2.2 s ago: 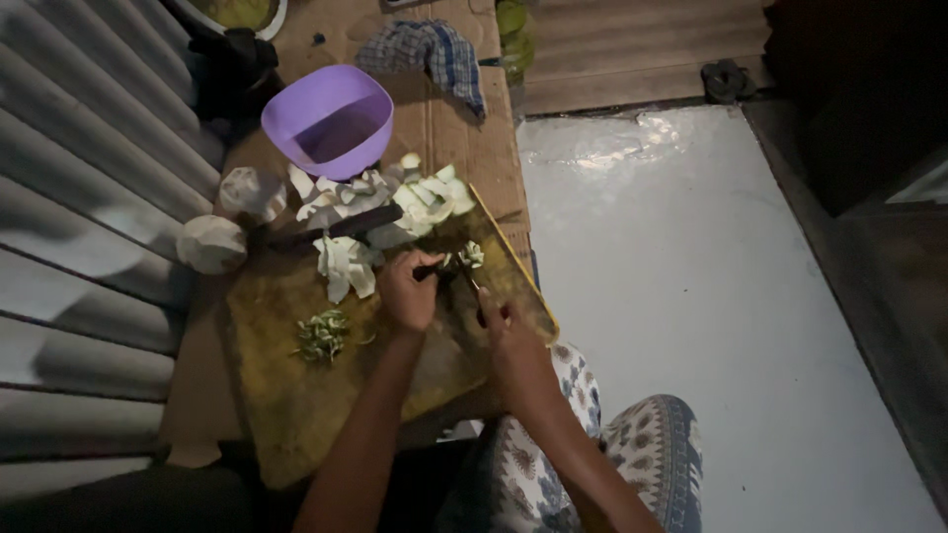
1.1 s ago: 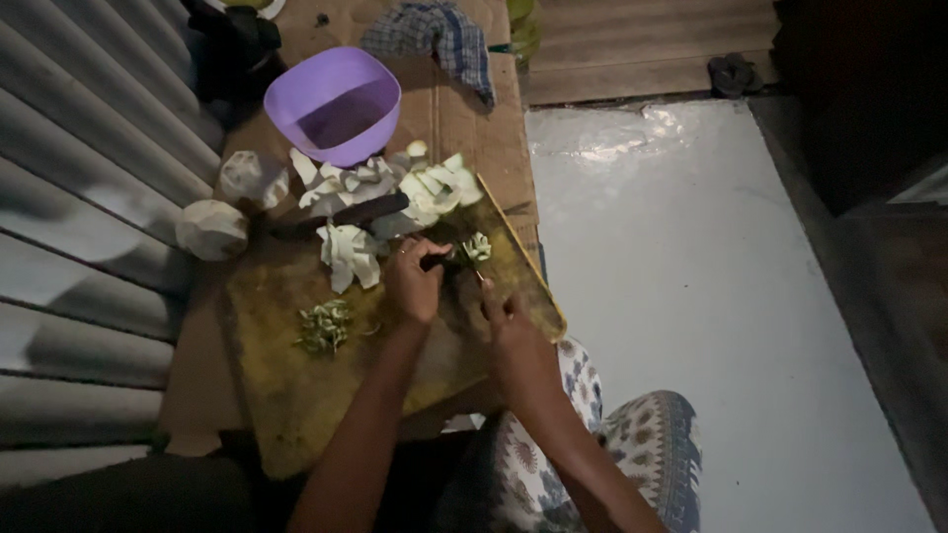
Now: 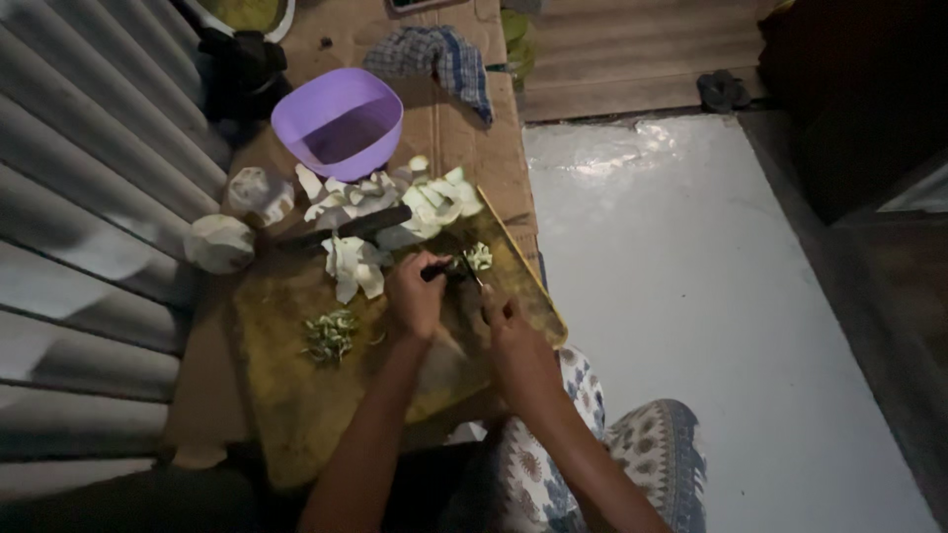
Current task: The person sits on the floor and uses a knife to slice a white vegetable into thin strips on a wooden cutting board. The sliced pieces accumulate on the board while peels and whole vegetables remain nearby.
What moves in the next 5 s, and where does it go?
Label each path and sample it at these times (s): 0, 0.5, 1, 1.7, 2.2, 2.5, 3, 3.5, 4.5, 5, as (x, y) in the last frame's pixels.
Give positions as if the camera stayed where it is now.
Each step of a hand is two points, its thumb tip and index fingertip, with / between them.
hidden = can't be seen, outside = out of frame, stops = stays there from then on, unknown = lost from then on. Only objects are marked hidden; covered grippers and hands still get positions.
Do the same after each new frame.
dark-handled kitchen knife: (476, 278) (475, 286) (477, 281) (481, 304) (474, 289) (464, 276) (480, 298) (468, 276) (464, 274) (475, 297)
right hand: (499, 342)/(489, 285) (496, 337)/(482, 289) (507, 344)/(490, 289) (474, 413)/(498, 325) (483, 348)/(480, 297) (487, 332)/(473, 287) (512, 373)/(493, 311) (492, 333)/(478, 286) (471, 328)/(472, 283) (508, 373)/(491, 310)

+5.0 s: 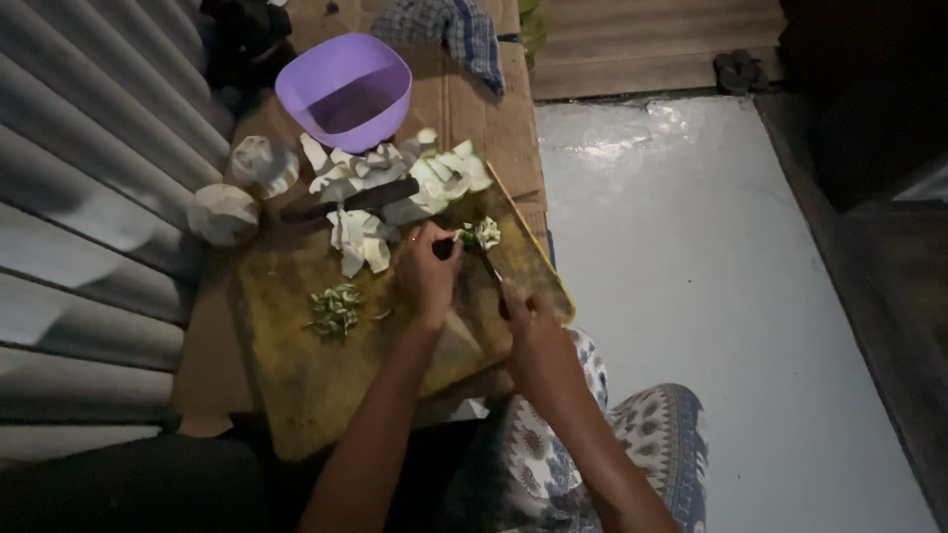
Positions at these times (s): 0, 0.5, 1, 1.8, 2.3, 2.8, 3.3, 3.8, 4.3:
dark-handled kitchen knife: (493, 271) (475, 250) (491, 272) (476, 257) (485, 258) (476, 253) (493, 273) (458, 250) (483, 276)
right hand: (523, 349)/(509, 285) (488, 305)/(488, 256) (523, 350)/(504, 282) (497, 317)/(487, 267) (510, 328)/(496, 263) (489, 310)/(486, 262) (520, 334)/(503, 288) (481, 307)/(471, 258) (468, 389)/(499, 296)

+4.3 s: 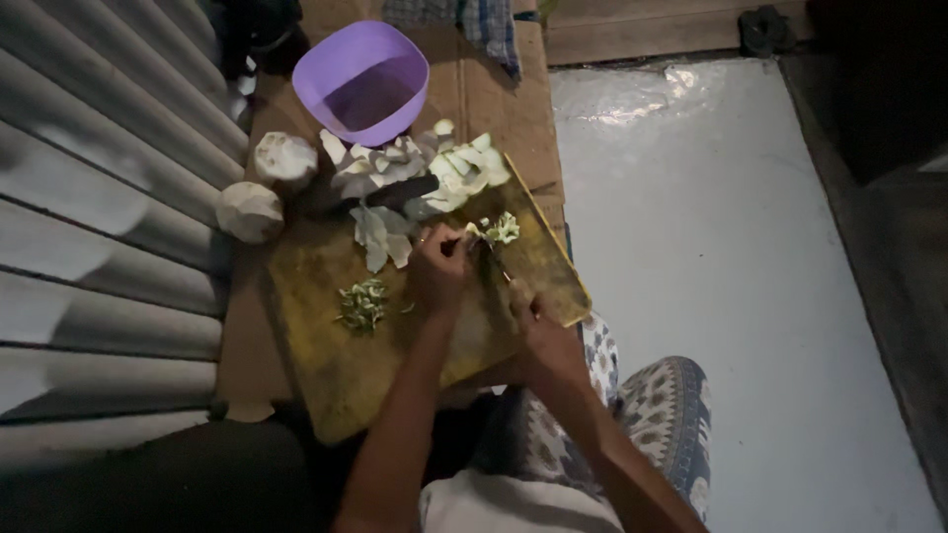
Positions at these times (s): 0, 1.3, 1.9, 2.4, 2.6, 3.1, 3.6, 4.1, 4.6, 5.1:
dark-handled kitchen knife: (501, 268) (503, 250) (496, 265) (491, 254) (490, 258) (501, 252) (482, 245) (506, 276) (515, 259) (520, 259)
small green-skinned vegetable piece: (468, 237) (479, 238) (469, 239) (469, 243) (467, 241) (471, 240) (463, 243) (470, 241) (479, 254) (480, 249)
left hand: (466, 235)/(455, 239) (466, 247)/(448, 230) (462, 248)/(459, 237) (466, 245)/(458, 240) (464, 244)/(457, 239) (463, 242)/(453, 237) (461, 246)/(457, 237) (466, 241)/(459, 238) (474, 252)/(463, 239) (471, 257)/(470, 238)
right hand: (488, 376)/(516, 287) (529, 323)/(513, 260) (516, 335)/(506, 285) (511, 310)/(498, 258) (512, 330)/(504, 275) (530, 322)/(512, 260) (511, 302)/(491, 253) (529, 352)/(516, 286) (537, 311)/(527, 264) (548, 317)/(533, 269)

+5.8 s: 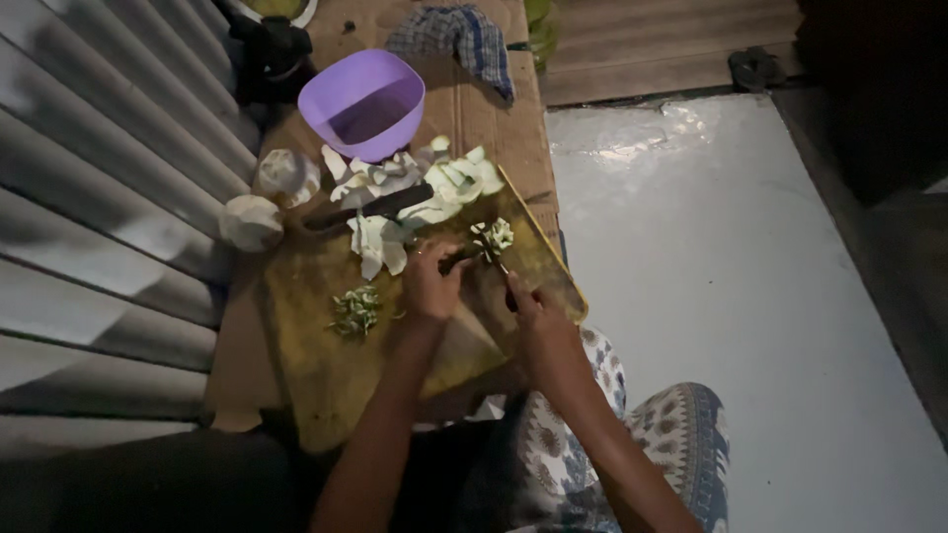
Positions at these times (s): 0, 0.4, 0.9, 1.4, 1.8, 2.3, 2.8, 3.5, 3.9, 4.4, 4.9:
dark-handled kitchen knife: (501, 266) (488, 267) (493, 284) (490, 257) (484, 263) (483, 268) (481, 262) (491, 272) (486, 264) (472, 247) (485, 263)
left hand: (465, 261)/(457, 248) (462, 262)/(456, 250) (457, 259)/(453, 249) (453, 256)/(452, 238) (455, 250)/(449, 243) (451, 249)/(448, 242) stops
right hand: (523, 321)/(511, 271) (519, 324)/(496, 274) (520, 358)/(504, 293) (522, 320)/(502, 262) (502, 316)/(492, 265) (503, 339)/(493, 276) (508, 325)/(491, 273) (524, 334)/(507, 284) (509, 320)/(497, 270) (489, 306)/(481, 256) (515, 326)/(496, 273)

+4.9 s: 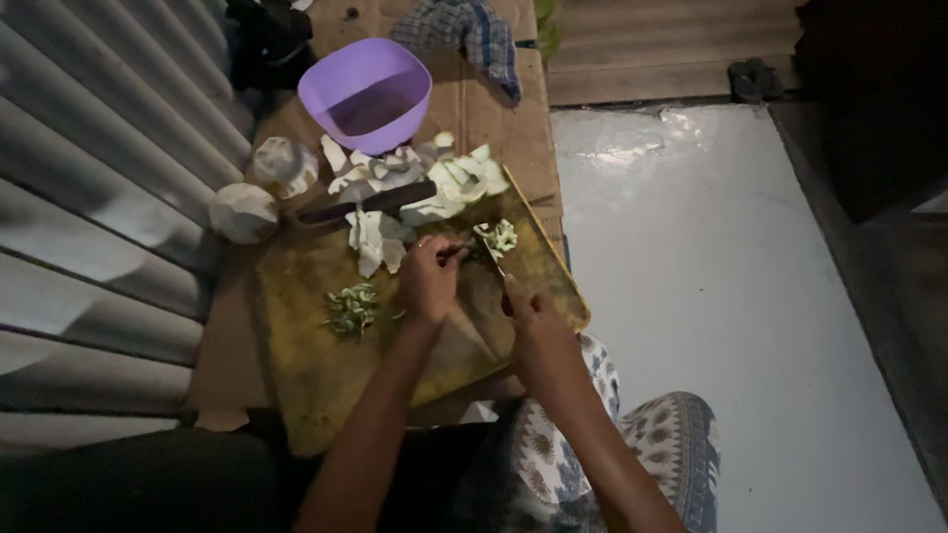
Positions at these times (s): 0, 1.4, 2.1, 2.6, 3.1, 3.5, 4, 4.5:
right hand: (526, 332)/(509, 278) (514, 330)/(503, 273) (514, 344)/(500, 283) (532, 348)/(525, 297) (532, 326)/(519, 276) (533, 319)/(525, 276) (523, 334)/(509, 271) (505, 324)/(496, 270)

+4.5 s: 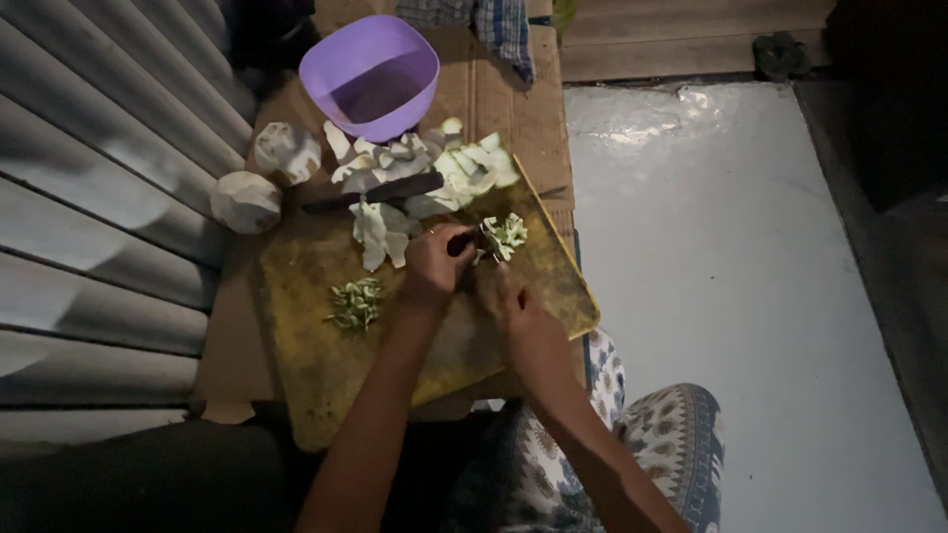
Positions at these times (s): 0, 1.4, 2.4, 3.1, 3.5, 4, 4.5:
dark-handled kitchen knife: (495, 255) (489, 249) (495, 255) (496, 251) (493, 254) (496, 271) (554, 273)
left hand: (475, 246)/(469, 227) (474, 241)/(469, 231) (474, 240)/(467, 228) (470, 234)/(464, 228) (471, 239)/(464, 229) (469, 234)/(462, 230) (516, 243)/(506, 220)
right hand: (510, 315)/(502, 260) (506, 310)/(500, 255) (512, 325)/(503, 267) (518, 326)/(507, 262) (505, 317)/(500, 261) (488, 378)/(507, 288) (575, 341)/(573, 294)

